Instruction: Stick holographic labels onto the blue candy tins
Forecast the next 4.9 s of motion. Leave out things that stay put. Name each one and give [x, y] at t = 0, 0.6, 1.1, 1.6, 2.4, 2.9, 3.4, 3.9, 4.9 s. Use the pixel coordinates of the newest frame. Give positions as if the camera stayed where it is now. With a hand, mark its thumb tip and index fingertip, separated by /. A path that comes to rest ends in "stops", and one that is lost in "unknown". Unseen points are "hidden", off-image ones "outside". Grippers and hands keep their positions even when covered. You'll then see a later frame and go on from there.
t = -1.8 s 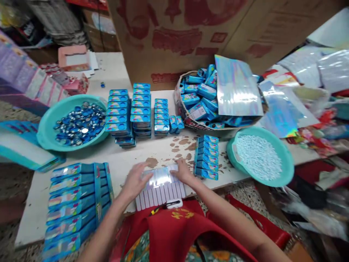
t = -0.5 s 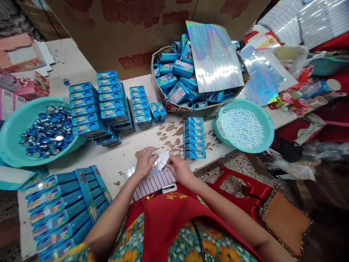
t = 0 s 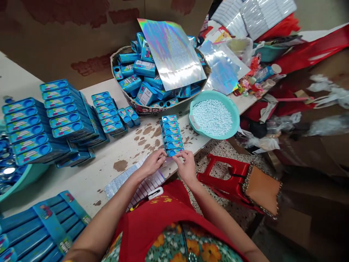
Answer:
sheet of holographic labels: [135, 183] [135, 183] [137, 189] [127, 195] [131, 189] [136, 185] [136, 185] [137, 185] [132, 190]
holographic label strip: [170, 157] [175, 152] stops
holographic label strip: hidden hidden hidden hidden [134, 172] [162, 155] [173, 147] stops
left hand: [165, 158]/[167, 159] [166, 160]/[168, 156] [135, 172]/[130, 173] [128, 171]/[130, 175] [128, 169]/[130, 170] [158, 157]/[160, 157] [163, 149]/[165, 145] [134, 170]/[130, 170] [122, 176]/[125, 178]
right hand: [175, 157]/[175, 157] [179, 150]/[184, 148] [155, 169]/[156, 162] [138, 172]/[133, 164] [139, 174]/[139, 174] [167, 154]/[169, 155] [179, 142]/[182, 138] [156, 162]/[157, 154] [133, 181]/[130, 181]

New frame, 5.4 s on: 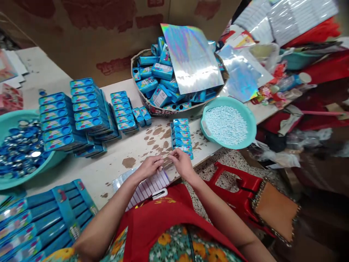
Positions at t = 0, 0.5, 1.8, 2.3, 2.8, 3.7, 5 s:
holographic label strip: [166, 158] [182, 140] stops
holographic label strip: hidden hidden hidden [147, 168] [179, 134] stops
left hand: [164, 161]/[164, 166] [175, 143]/[175, 140] [128, 175]/[130, 176] [145, 169]/[146, 169] [177, 136]/[176, 134] [164, 139]/[162, 142] [122, 178]/[125, 181]
right hand: [170, 155]/[171, 157] [186, 140]/[189, 137] [136, 180]/[130, 176] [146, 164]/[149, 164] [184, 133]/[185, 135] [191, 133]/[191, 131] [130, 181]/[131, 182]

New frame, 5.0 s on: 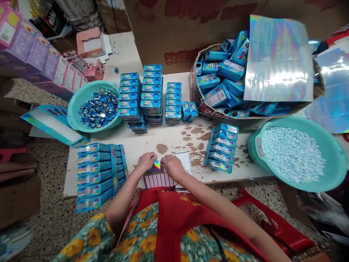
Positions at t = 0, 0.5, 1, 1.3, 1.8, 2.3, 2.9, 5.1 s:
banded pack of blue candy tins: [222, 148] [222, 148] [222, 148] [222, 148] [222, 148] [222, 148] [222, 148] [42, 205]
holographic label strip: [160, 163] [201, 147] [225, 131] [226, 133] stops
holographic label strip: hidden hidden hidden hidden hidden hidden [163, 165] [43, 146]
left hand: [156, 157]/[156, 161] [203, 148]/[201, 151] [222, 131]/[222, 130] [211, 141]/[211, 138] [157, 161]/[157, 157] [153, 158]/[154, 160] [156, 151]/[157, 151] [42, 186]/[70, 173]
right hand: [163, 164]/[163, 164] [209, 146]/[207, 147] [235, 133]/[237, 134] [240, 133]/[243, 133] [185, 161]/[189, 151] [157, 167]/[155, 156] [166, 160]/[166, 161] [65, 206]/[93, 161]

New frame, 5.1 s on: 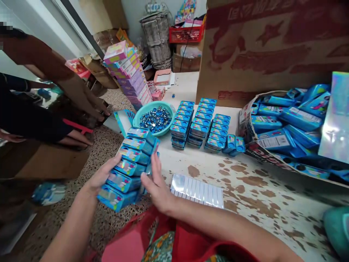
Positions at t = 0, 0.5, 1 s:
banded pack of blue candy tins: [130, 167] [136, 162] [140, 156]
right hand: [144, 174]/[155, 154] [144, 178]/[147, 155] [214, 155]/[209, 151]

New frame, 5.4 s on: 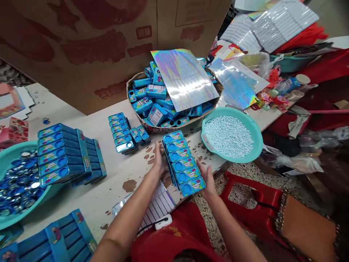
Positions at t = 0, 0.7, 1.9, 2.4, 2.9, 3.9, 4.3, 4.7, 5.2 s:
stack of banded blue candy tins: [181, 163] [193, 157] stops
sheet of holographic labels: [150, 206] [150, 206] [139, 218] [137, 219] [138, 217] [145, 208] [145, 208] [145, 208] [144, 213]
holographic label strip: hidden hidden hidden hidden [116, 221] [194, 187] [195, 182] [197, 187] [197, 187]
right hand: [207, 167]/[193, 163] [207, 171]/[196, 169] [122, 214]/[120, 211] [119, 216]/[116, 213] [120, 221]/[120, 220] [203, 187]/[203, 188] [204, 185]/[211, 180] [208, 187]/[215, 180] [125, 204]/[123, 202]

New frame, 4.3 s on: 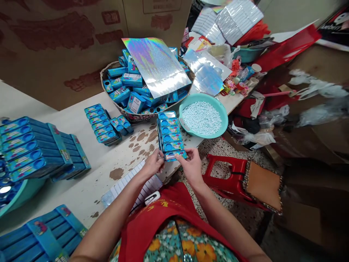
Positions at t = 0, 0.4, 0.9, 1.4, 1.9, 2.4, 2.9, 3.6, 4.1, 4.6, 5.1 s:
sheet of holographic labels: [133, 188] [133, 188] [133, 195] [134, 195] [136, 195] [136, 195] [136, 195] [129, 196] [122, 201] stops
holographic label strip: hidden hidden hidden hidden [111, 191] [167, 147] [174, 149] stops
left hand: [164, 158]/[163, 156] [150, 170]/[145, 158] [101, 204]/[103, 202] [95, 205]/[100, 209] [108, 195]/[114, 195] [160, 147]/[162, 145] [135, 160]/[135, 160] [93, 211]/[97, 209] [92, 214]/[91, 208] [92, 211]/[94, 207] [89, 213]/[91, 209]
right hand: [178, 155]/[185, 151] [181, 155]/[187, 150] [111, 187]/[109, 187] [107, 207]/[99, 206] [107, 191]/[110, 191] [174, 146]/[175, 146] [184, 146]/[188, 140] [98, 207]/[94, 205] stops

